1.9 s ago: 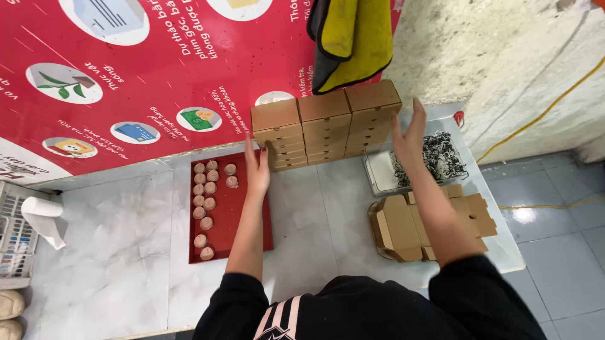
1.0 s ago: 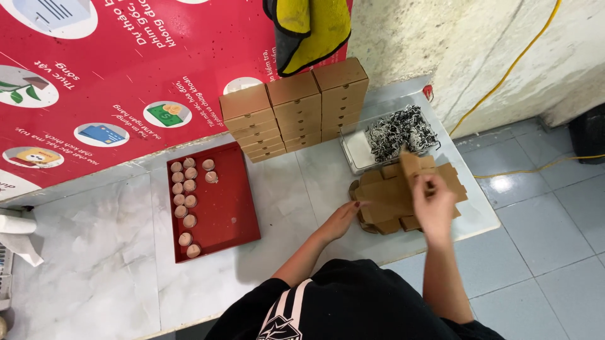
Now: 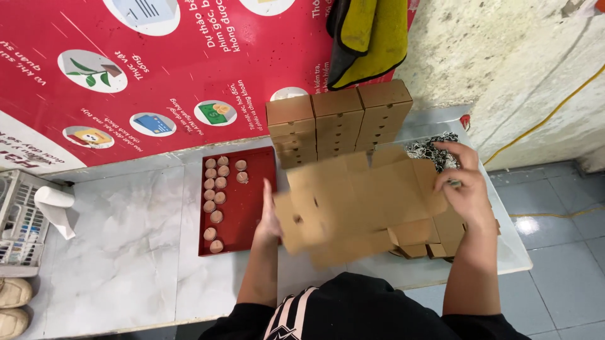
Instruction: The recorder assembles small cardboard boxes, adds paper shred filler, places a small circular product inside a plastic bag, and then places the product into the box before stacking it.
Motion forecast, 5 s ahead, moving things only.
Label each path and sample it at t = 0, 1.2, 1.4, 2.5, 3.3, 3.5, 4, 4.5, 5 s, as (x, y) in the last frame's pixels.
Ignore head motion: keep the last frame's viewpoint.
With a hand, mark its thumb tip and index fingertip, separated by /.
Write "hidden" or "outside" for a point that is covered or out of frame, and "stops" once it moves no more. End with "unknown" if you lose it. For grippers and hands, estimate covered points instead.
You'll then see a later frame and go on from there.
small brown cardboard box: (357, 206) (331, 200) (332, 201) (333, 202) (331, 191) (331, 190) (329, 189) (334, 181) (334, 181)
left hand: (264, 183)/(302, 183) (323, 230)/(311, 212) (328, 241)/(311, 207) (317, 253)/(317, 195) (321, 222)/(320, 210) (321, 225)/(322, 219) (326, 222)/(320, 201) (364, 191)/(364, 175) (405, 154)/(408, 139)
right hand: (441, 188)/(435, 189) (355, 221)/(358, 209) (353, 222)/(357, 207) (348, 225)/(348, 191) (345, 220)/(350, 207) (345, 221)/(347, 215) (375, 192)/(376, 179) (411, 155)/(418, 150) (416, 151)/(418, 143)

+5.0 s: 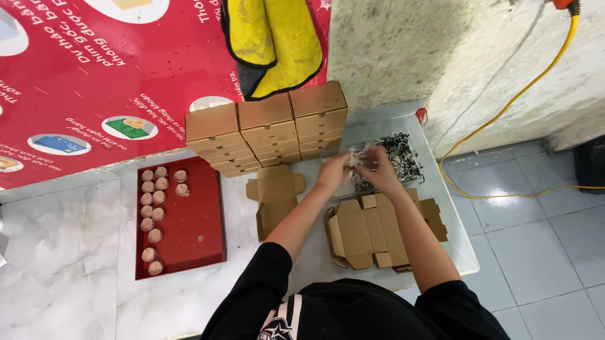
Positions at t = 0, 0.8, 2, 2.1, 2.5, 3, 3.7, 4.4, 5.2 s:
small brown cardboard box: (276, 198) (276, 198) (271, 208) stops
bunch of paper shreds: (356, 160) (267, 205) (274, 221) (276, 223) (275, 220) (274, 223) (273, 226) stops
small clear plastic bag: hidden hidden hidden hidden hidden (339, 174) (282, 231) (203, 259) (170, 257)
left hand: (348, 168)/(351, 152) (259, 214)/(262, 201) (282, 239)/(272, 234) (286, 239)/(274, 221) (290, 241)/(278, 225) (287, 242)/(277, 223) (257, 211)/(279, 211) (198, 254)/(200, 250) (149, 261)/(143, 261)
right hand: (356, 167)/(360, 157) (344, 177)/(347, 161) (293, 225)/(285, 229) (292, 217)/(279, 223) (349, 167)/(345, 161) (342, 169)/(351, 161) (287, 244)/(281, 245) (207, 267)/(212, 256) (188, 265)/(193, 261)

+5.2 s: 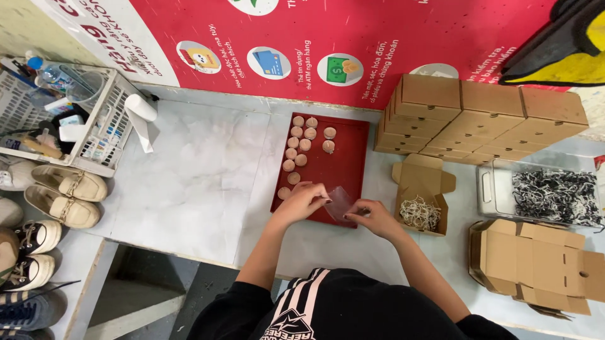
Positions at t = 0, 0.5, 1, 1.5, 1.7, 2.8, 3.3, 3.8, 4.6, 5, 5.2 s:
small brown cardboard box: (422, 195) (422, 195) (422, 195) (422, 195) (422, 195) (422, 195) (422, 195) (422, 195) (428, 202) (432, 210) (427, 211)
small clear plastic bag: (339, 204) (289, 162) (293, 166) (364, 179) (389, 189) (425, 210) (453, 203) (450, 214) (445, 224) stops
round pink tealight candle: (302, 160) (302, 160) (324, 163) (385, 177) (383, 183) (414, 207) (441, 204) (443, 216) (444, 227) stops
left hand: (329, 201)/(323, 198) (276, 171)/(276, 168) (279, 175)/(279, 172) (352, 189)/(355, 186) (371, 201)/(374, 197) (393, 195)/(387, 191) (411, 192)/(406, 191) (410, 201)/(406, 198) (422, 237)/(412, 198) (426, 240)/(417, 200) (424, 238)/(400, 196)
right hand: (347, 217)/(349, 215) (308, 171)/(312, 152) (322, 171)/(326, 157) (394, 183)/(389, 162) (390, 188)/(379, 172) (418, 186)/(411, 183) (459, 207)/(456, 197) (461, 210)/(459, 210) (450, 213)/(444, 205) (453, 210)/(460, 201) (448, 211)/(448, 204)

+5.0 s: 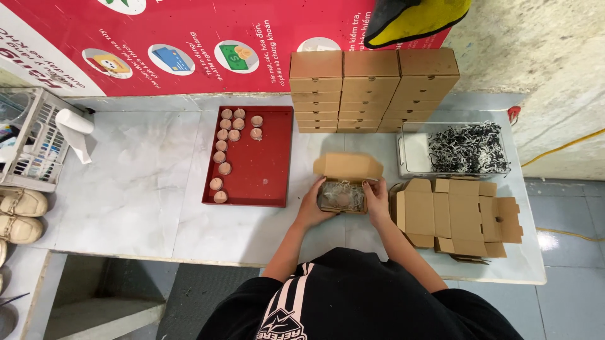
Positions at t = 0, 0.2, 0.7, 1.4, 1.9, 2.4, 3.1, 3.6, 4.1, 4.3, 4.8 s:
small brown cardboard box: (344, 185) (343, 187) (342, 185) (341, 184) (341, 185) (340, 185) (316, 152) (316, 147) stops
left hand: (338, 214)/(325, 177) (339, 212)/(311, 175) (339, 207)/(320, 171) (335, 203)/(321, 172) (325, 191)/(319, 172) (325, 191)/(319, 174) (306, 167)/(295, 147) (305, 163)/(293, 142) (320, 172)/(313, 152) (345, 187)/(346, 176) (393, 221)/(400, 213)
right hand: (365, 183)/(373, 173) (365, 185)/(366, 178) (368, 184)/(366, 168) (348, 195)/(363, 171) (354, 192)/(358, 176) (355, 194)/(364, 175) (326, 166)/(337, 144) (327, 161)/(338, 139) (367, 179)/(370, 171) (400, 201)/(409, 202) (404, 215)/(413, 210)

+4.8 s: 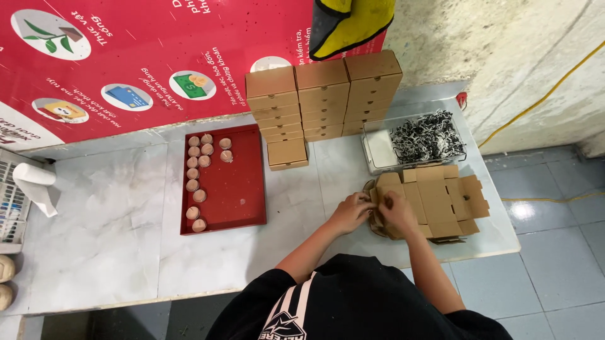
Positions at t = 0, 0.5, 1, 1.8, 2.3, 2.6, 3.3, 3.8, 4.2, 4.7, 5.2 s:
small brown cardboard box: (430, 201) (403, 201) (315, 184) (327, 197) (312, 178) (326, 175) (319, 187) (324, 186) (313, 187) (313, 193) (320, 192)
left hand: (369, 214)/(374, 206) (362, 197)/(375, 196) (250, 179)/(280, 164) (270, 201)/(284, 196) (275, 197)/(274, 182) (295, 201)/(294, 190) (296, 221)/(285, 205) (301, 217)/(293, 202) (292, 213)/(288, 196) (307, 230)/(289, 184) (309, 221)/(309, 189)
right hand: (379, 206)/(386, 200) (429, 217)/(427, 203) (397, 192)/(388, 191) (374, 162)/(379, 167) (386, 160)/(374, 149) (355, 193)/(350, 187) (339, 203)/(349, 189) (342, 206)/(348, 190) (342, 204)/(338, 190) (339, 193)/(335, 180) (342, 191)/(342, 178)

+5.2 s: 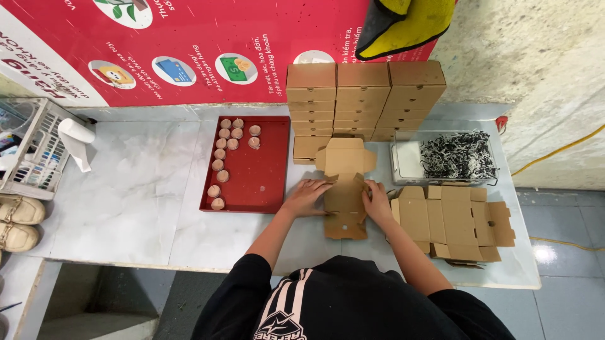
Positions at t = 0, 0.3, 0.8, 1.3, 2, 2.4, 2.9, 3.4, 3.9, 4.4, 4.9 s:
small brown cardboard box: (344, 188) (344, 190) (344, 194) (345, 184) (347, 181) (349, 182) (348, 189) (329, 174) (326, 167) (329, 168) (332, 165)
clear plastic bin of paper shreds: (443, 158) (443, 158) (443, 158) (443, 158) (443, 158) (443, 158) (443, 158) (443, 158) (434, 159) (418, 158) (418, 158)
left hand: (327, 216)/(332, 184) (325, 212)/(327, 178) (318, 235)/(333, 179) (328, 213)/(330, 181) (332, 214)/(332, 205) (331, 218)/(330, 184) (333, 214)/(321, 179) (319, 202)/(308, 170) (315, 198)/(301, 168) (322, 190)/(309, 164) (390, 171)/(395, 155)
right hand: (364, 193)/(366, 179) (369, 215)/(365, 181) (357, 215)/(359, 184) (362, 195)/(364, 180) (355, 215)/(358, 207) (366, 187)/(367, 188) (366, 175)/(364, 179) (360, 173)/(369, 161) (387, 178)/(388, 170) (449, 155)/(451, 152) (434, 162)/(440, 153)

